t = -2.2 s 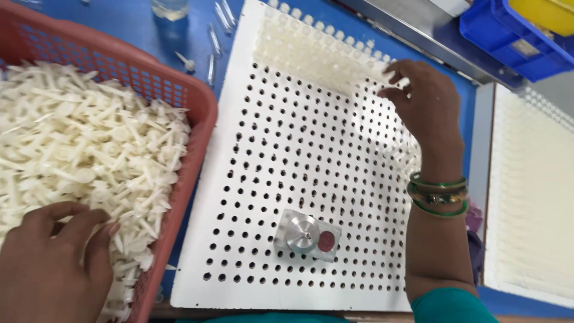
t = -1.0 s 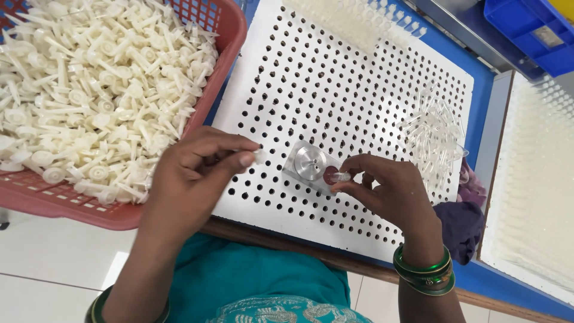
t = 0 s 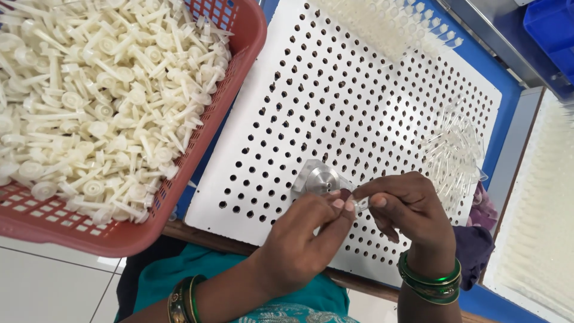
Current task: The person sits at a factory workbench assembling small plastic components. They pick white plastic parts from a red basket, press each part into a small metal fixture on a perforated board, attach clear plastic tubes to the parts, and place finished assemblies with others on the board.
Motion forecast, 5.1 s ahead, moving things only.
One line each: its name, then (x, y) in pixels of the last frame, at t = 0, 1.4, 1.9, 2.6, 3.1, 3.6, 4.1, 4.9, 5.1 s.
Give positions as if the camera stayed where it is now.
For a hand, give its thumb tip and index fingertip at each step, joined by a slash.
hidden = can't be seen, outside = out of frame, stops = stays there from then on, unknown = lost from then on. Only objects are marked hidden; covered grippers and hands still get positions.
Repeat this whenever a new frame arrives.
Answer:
white plastic spike: hidden (110, 114) (254, 185) (351, 216) (419, 93) hidden hidden hidden hidden
clear plastic tube: hidden (400, 161) (361, 206) (364, 214) (443, 98) hidden hidden hidden hidden
white plastic spike: hidden hidden hidden hidden hidden hidden (152, 123) (323, 205) (349, 212)
clear plastic tube: hidden hidden hidden hidden hidden hidden (411, 163) (378, 211) (370, 211)
left hand: (348, 218)/(350, 207) (137, 109)/(113, 96) (257, 190)/(261, 178) (328, 230)/(349, 217) (182, 129)/(156, 102) (144, 152)/(140, 137) (144, 135)/(140, 125) (324, 215)/(327, 187) (349, 222)/(351, 187)
right hand: (379, 196)/(360, 198) (406, 172)/(401, 149) (354, 219)/(363, 200) (375, 215)/(363, 203) (432, 103)/(447, 91) (447, 87)/(473, 76) (402, 163)/(412, 154) (379, 222)/(381, 208) (383, 215)/(376, 201)

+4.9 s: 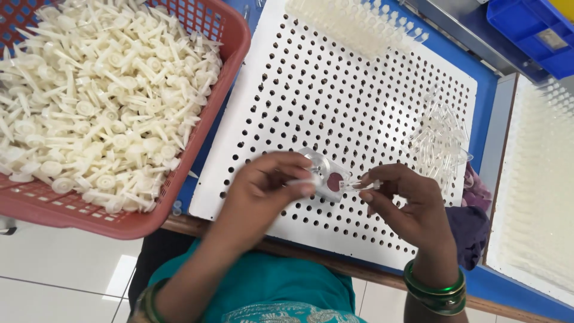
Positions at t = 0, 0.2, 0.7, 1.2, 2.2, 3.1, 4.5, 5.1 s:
white plastic spike: (307, 181) (331, 187) (321, 171) (407, 57) hidden hidden hidden hidden
clear plastic tube: (359, 186) (351, 187) (346, 166) (420, 50) hidden hidden hidden hidden
white plastic spike: hidden hidden hidden hidden (137, 118) (334, 197) (406, 45) hidden
clear plastic tube: hidden hidden hidden hidden (348, 183) (350, 193) (419, 40) hidden
left hand: (308, 189)/(309, 166) (332, 196)/(331, 165) (308, 182)/(302, 153) (146, 162)/(141, 144) (142, 127)/(132, 109) (332, 195)/(328, 161) (142, 148)/(141, 128) (130, 114)/(136, 111)
right hand: (361, 196)/(361, 183) (364, 190)/(357, 178) (363, 167)/(350, 157) (399, 70)/(418, 46) (351, 191)/(353, 177) (358, 194)/(349, 179) (416, 54)/(426, 35) (402, 136)/(395, 125)

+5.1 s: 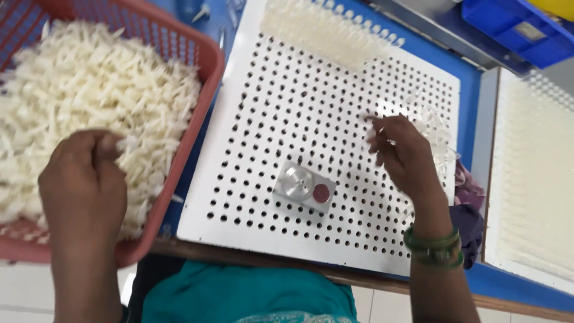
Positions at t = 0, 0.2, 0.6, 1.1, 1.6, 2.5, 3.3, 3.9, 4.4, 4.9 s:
white plastic spike: (126, 144) (133, 134) (196, 160) (287, 195) (313, 195) (377, 61) hidden hidden hidden hidden
clear plastic tube: (370, 132) (327, 188) (323, 192) (337, 189) (324, 191) (397, 53) hidden hidden hidden hidden
white plastic spike: hidden hidden hidden hidden hidden hidden (86, 144) (201, 175) (317, 194) (340, 133)
clear plastic tube: hidden hidden hidden hidden hidden hidden (374, 148) (335, 195) (332, 190) (358, 129)
left hand: (103, 142)/(110, 138) (117, 139)/(128, 132) (188, 167)/(193, 157) (288, 203)/(289, 193) (300, 205)/(311, 196) (119, 186)/(111, 172) (100, 150)/(90, 125) (207, 177)/(202, 163) (311, 202)/(311, 197) (219, 174)/(215, 154)
right hand: (376, 140)/(368, 131) (334, 193)/(331, 180) (324, 201)/(326, 185) (342, 199)/(343, 187) (341, 183)/(324, 185) (394, 54)/(399, 47) (375, 161)/(364, 139) (330, 206)/(334, 187) (339, 197)/(332, 183) (357, 137)/(353, 128)

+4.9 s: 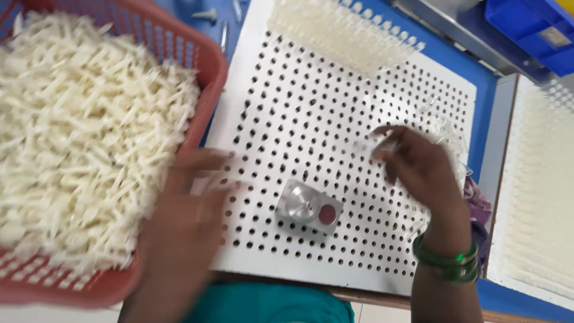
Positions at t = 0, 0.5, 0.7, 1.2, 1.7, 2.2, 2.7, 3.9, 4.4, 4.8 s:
white plastic spike: (361, 146) (417, 58) hidden hidden hidden hidden hidden hidden hidden hidden
clear plastic tube: (381, 144) (433, 51) hidden hidden hidden hidden hidden hidden hidden hidden
white plastic spike: hidden hidden hidden (126, 150) (151, 162) (323, 219) (330, 211) hidden hidden hidden
clear plastic tube: hidden hidden hidden (365, 204) (341, 212) (348, 211) (345, 207) hidden hidden hidden
white plastic spike: hidden hidden hidden hidden hidden hidden hidden (128, 150) (137, 165) (262, 198)
clear plastic tube: hidden hidden hidden hidden hidden hidden hidden (409, 139) (336, 203) (349, 206)
left hand: (229, 190)/(226, 168) (131, 179)/(122, 154) (129, 177)/(116, 150) (119, 146)/(110, 151) (144, 168)/(142, 152) (324, 227)/(328, 213) (316, 224)/(320, 202) (124, 154)/(120, 151) (140, 162)/(139, 153) (266, 207)/(265, 168)
right hand: (379, 154)/(375, 142) (428, 64)/(447, 45) (435, 128)/(438, 120) (362, 210)/(365, 198) (339, 222)/(342, 207) (357, 215)/(350, 204) (358, 209)/(339, 199) (409, 145)/(403, 133) (336, 215)/(337, 199) (358, 211)/(353, 200)

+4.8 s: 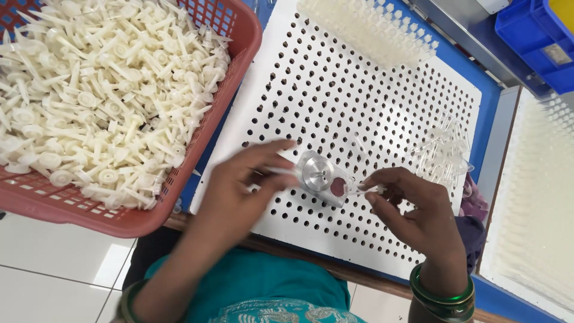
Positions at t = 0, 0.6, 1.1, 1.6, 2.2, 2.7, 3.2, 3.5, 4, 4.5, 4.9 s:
white plastic spike: (287, 171) (344, 195) (414, 78) hidden hidden hidden hidden hidden hidden hidden hidden
clear plastic tube: (364, 189) (353, 192) (435, 84) hidden hidden hidden hidden hidden hidden hidden hidden
white plastic spike: hidden hidden hidden hidden (143, 113) (249, 156) (351, 203) (346, 194) (434, 71) hidden hidden
clear plastic tube: hidden hidden hidden (373, 147) (361, 188) (358, 190) (361, 201) (355, 192) (455, 68) hidden hidden
white plastic spike: hidden hidden hidden hidden hidden hidden hidden hidden hidden (145, 126) (165, 119)
left hand: (290, 179)/(292, 143) (324, 207)/(345, 176) (171, 117)/(147, 87) (166, 140)/(158, 123) (141, 100)/(138, 87) (258, 162)/(257, 124) (336, 211)/(348, 174) (336, 209)/(346, 160) (154, 152)/(143, 130) (143, 135)/(134, 115) (169, 124)/(174, 109)
right hand: (372, 195)/(369, 184) (372, 190)/(353, 183) (437, 90)/(440, 81) (366, 154)/(374, 139) (364, 197)/(361, 180) (358, 202)/(361, 187) (374, 202)/(358, 191) (366, 190)/(346, 185) (451, 68)/(458, 64) (441, 137)/(446, 133) (421, 146)/(427, 138)

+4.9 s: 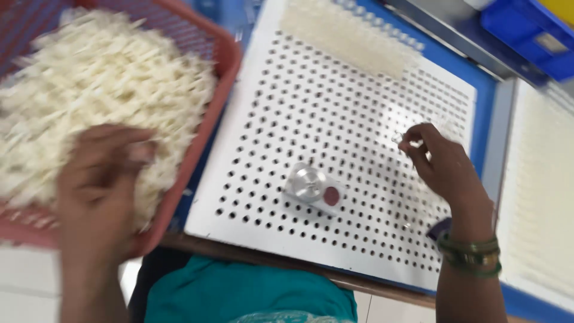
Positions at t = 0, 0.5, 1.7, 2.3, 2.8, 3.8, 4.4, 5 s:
white plastic spike: (142, 149) (217, 161) (315, 204) (401, 101) hidden hidden hidden hidden
clear plastic tube: (408, 142) (341, 193) (326, 201) (416, 103) hidden hidden hidden hidden
white plastic spike: hidden hidden hidden hidden hidden (156, 151) (212, 175) (230, 218)
left hand: (146, 153)/(150, 139) (222, 170)/(231, 150) (304, 210)/(301, 165) (137, 163)/(109, 139) (132, 171)/(131, 162) (145, 162)/(104, 122) (194, 183)/(152, 130) (232, 222)/(184, 163)
right hand: (404, 145)/(410, 136) (341, 204)/(346, 186) (343, 197)/(331, 192) (408, 105)/(412, 95) (396, 83)/(412, 58) (421, 116)/(432, 113) (350, 204)/(347, 188) (346, 210)/(347, 193)

